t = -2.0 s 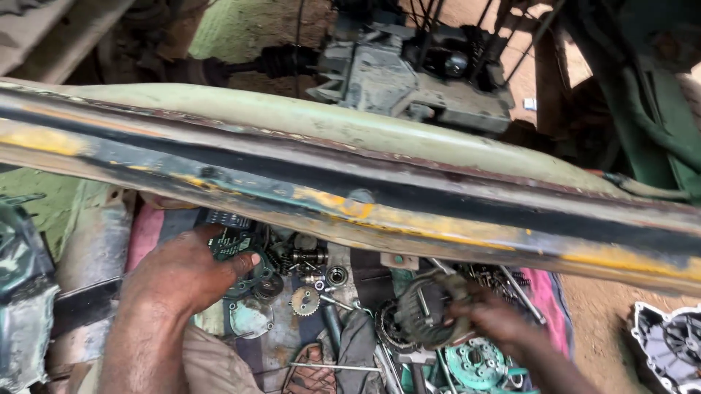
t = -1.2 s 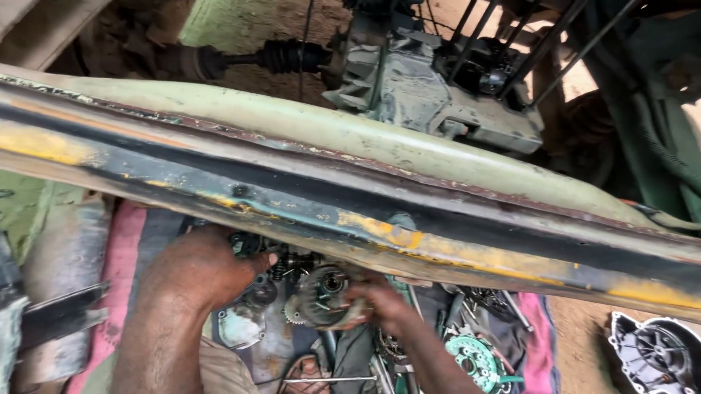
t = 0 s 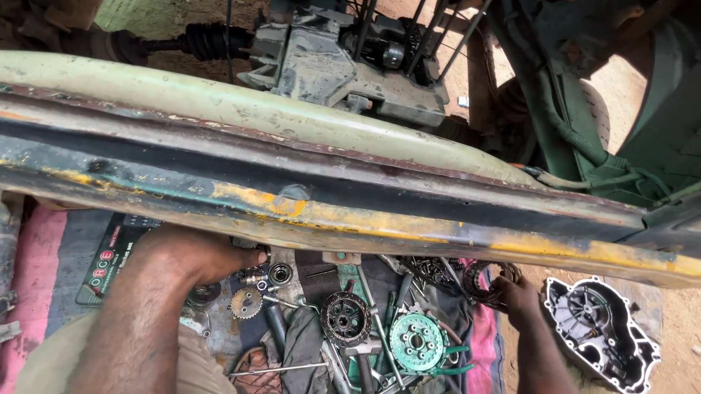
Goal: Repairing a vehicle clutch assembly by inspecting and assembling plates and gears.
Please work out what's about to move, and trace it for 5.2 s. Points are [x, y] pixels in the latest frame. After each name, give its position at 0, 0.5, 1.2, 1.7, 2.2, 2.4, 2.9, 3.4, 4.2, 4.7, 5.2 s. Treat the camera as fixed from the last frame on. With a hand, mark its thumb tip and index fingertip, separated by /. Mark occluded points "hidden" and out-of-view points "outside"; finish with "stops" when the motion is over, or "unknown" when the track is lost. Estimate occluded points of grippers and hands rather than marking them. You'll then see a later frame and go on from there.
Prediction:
stack of clutch plate rings: [490, 281] [454, 276] [439, 290] stops
dark splined clutch hub: [345, 317] [345, 317] [345, 317] [332, 319] [397, 339] [426, 333] [429, 332] [432, 328] [432, 337] [423, 342] [423, 344]
left hand: [263, 261]/[242, 226] [265, 266]/[248, 228] [272, 270]/[257, 236] [305, 293]/[285, 260] [383, 385]/[389, 304] [424, 369]/[399, 300] [408, 342]/[408, 315] [415, 343]/[408, 300] [433, 376]/[426, 283] [421, 377]/[419, 294] [430, 384]/[417, 306]
right hand: [498, 281]/[500, 280] [471, 276]/[470, 276] [455, 282]/[468, 267] [330, 369]/[325, 294] [417, 335]/[400, 301] [461, 327]/[428, 296] [454, 342]/[429, 290] [457, 344]/[431, 290] [472, 310]/[420, 300] [453, 316]/[415, 311] [456, 311]/[415, 314]

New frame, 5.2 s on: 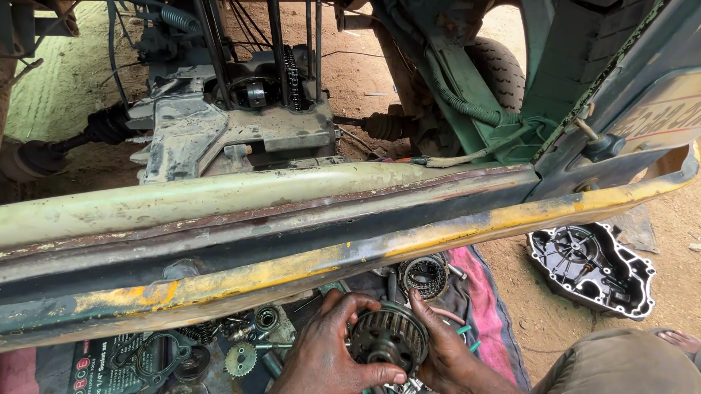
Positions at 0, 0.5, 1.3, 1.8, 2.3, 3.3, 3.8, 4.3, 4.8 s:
dark splined clutch hub: [387, 341] [381, 335] [405, 318] [426, 304] [425, 309] [433, 310] [416, 313] [399, 322] [392, 323]
thin metal ring: hidden hidden hidden [358, 323] [354, 312] [364, 316] [371, 316] hidden hidden
left hand: [399, 380]/[373, 306] [408, 383]/[377, 301] [398, 361]/[368, 283] [329, 295]/[376, 277] [360, 319]/[372, 281] [383, 327]/[372, 273] [410, 373]/[385, 274] [402, 354]/[363, 269] [352, 308]/[361, 293]
right hand: [419, 294]/[384, 310] [409, 291]/[377, 301] [409, 289]/[388, 283] [444, 272]/[399, 272] [451, 280]/[405, 278] [450, 287]/[405, 282] [432, 292]/[396, 272] [415, 294]/[379, 287] [412, 290]/[395, 291]

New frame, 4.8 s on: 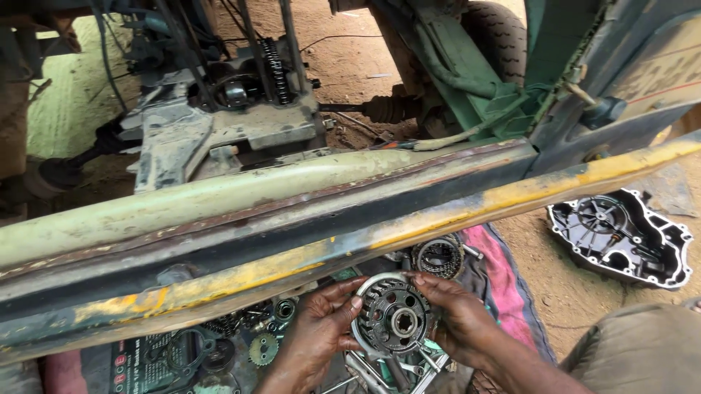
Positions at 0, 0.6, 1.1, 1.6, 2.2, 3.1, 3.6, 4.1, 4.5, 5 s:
dark splined clutch hub: [391, 316] [385, 318] [393, 324] [355, 314] [352, 320] [346, 326] [344, 317] [342, 316] [345, 322] [354, 322]
silver round pressure plate: hidden [433, 337] [433, 337] [433, 337] [417, 338] outside outside [379, 342] outside outside
left hand: [360, 301]/[369, 285] [349, 293]/[360, 285] [358, 291]/[373, 301] [336, 286]/[355, 303] [339, 287]/[351, 308] [332, 289]/[333, 321] [318, 285]/[332, 298] [314, 289]/[328, 297] [325, 291]/[340, 302] [335, 291]/[353, 309]
right hand: [421, 279]/[405, 280] [418, 301]/[394, 277] [425, 294]/[401, 267] [433, 332]/[431, 310] [434, 312]/[437, 314] [437, 311]/[438, 287] [458, 309]/[447, 262] [420, 295]/[414, 270] [378, 366]/[368, 315] [378, 357]/[379, 302]

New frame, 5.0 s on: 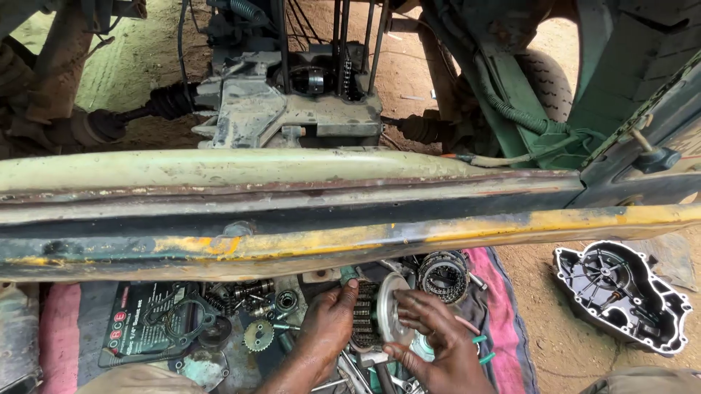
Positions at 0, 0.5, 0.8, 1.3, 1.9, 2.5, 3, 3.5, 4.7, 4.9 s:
dark splined clutch hub: [365, 316] [366, 317] [371, 320] [376, 312] [387, 309] [389, 308] [392, 310] [392, 310] [381, 310] [381, 311]
silver round pressure plate: [394, 314] [402, 315] [412, 318] [410, 317] [414, 309] [401, 304] [389, 299] stops
left hand: [353, 283]/[365, 305] [352, 285]/[366, 301] [362, 288]/[365, 313] [366, 287]/[364, 323] [379, 286]/[371, 316] [376, 274]/[365, 265] [385, 278]/[387, 263] [386, 277]/[389, 266] [372, 268]/[382, 269] [373, 269]/[383, 267]
right hand: [390, 351]/[398, 299] [391, 359]/[398, 290] [395, 352]/[404, 287] [391, 349]/[403, 287] [402, 322]/[413, 279] [407, 328]/[410, 274] [404, 334]/[409, 276] [404, 331]/[410, 274] [379, 346]/[398, 269] [379, 344]/[396, 271]

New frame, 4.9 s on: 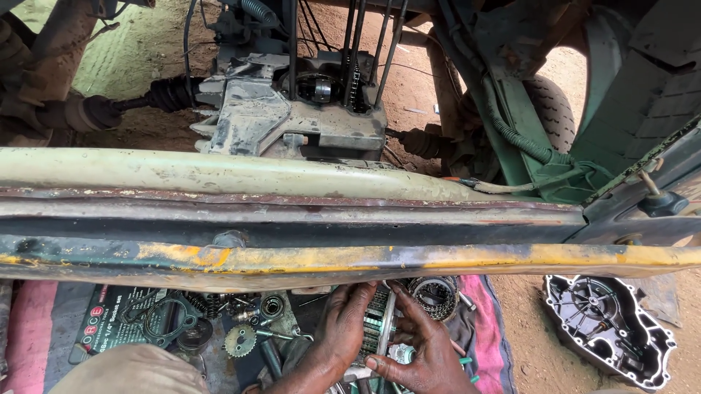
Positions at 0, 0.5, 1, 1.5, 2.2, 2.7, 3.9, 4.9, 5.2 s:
dark splined clutch hub: [372, 325] [373, 323] [361, 320] [361, 324] [427, 309] [477, 327] hidden hidden hidden
silver round pressure plate: [389, 327] [390, 322] [385, 317] [388, 323] [431, 300] [489, 322] hidden [496, 323] [496, 323]
clutch basket with ring gear: [402, 355] [402, 355] [402, 355] [402, 355] [402, 355] [402, 355] [414, 364] [461, 374] [459, 377]
left hand: [367, 282]/[377, 280] [371, 281]/[378, 277] [363, 274]/[387, 281] [362, 280]/[389, 293] [362, 348]/[355, 319] [343, 368]/[345, 343] [406, 385]/[380, 310] [392, 383]/[392, 322] [391, 385]/[392, 322]
right hand: [369, 360]/[390, 285] [377, 358]/[398, 283] [455, 276]/[443, 262] [455, 273]/[423, 273] [425, 296]/[435, 295] [494, 309]/[487, 327] [420, 334]/[404, 298] [442, 383]/[402, 318] [451, 389]/[405, 316]

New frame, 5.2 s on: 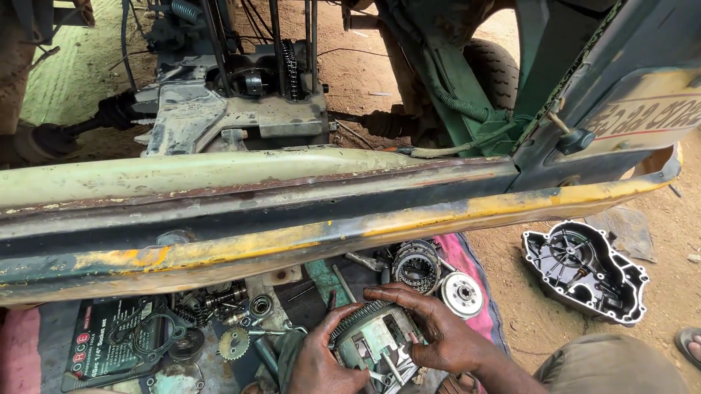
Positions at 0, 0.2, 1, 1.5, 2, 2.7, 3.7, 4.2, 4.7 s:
clutch basket with ring gear: [376, 343] [374, 341] [381, 327] [377, 324] [378, 335] [372, 325] [363, 321] [353, 334] [374, 302]
left hand: [368, 364]/[364, 304] [367, 368]/[363, 309] [352, 303]/[373, 309] [400, 343]/[352, 288] [330, 296]/[373, 297] [348, 316]/[370, 309] [355, 312]/[338, 277] [350, 307]/[328, 297] [305, 352]/[289, 348]
right hand: [421, 358]/[371, 296] [418, 355]/[370, 293] [413, 313]/[398, 289] [402, 308]/[390, 289] [404, 285]/[394, 272] [397, 302]/[384, 286] [389, 304]/[375, 283] [357, 327]/[363, 300] [378, 301]/[384, 276]

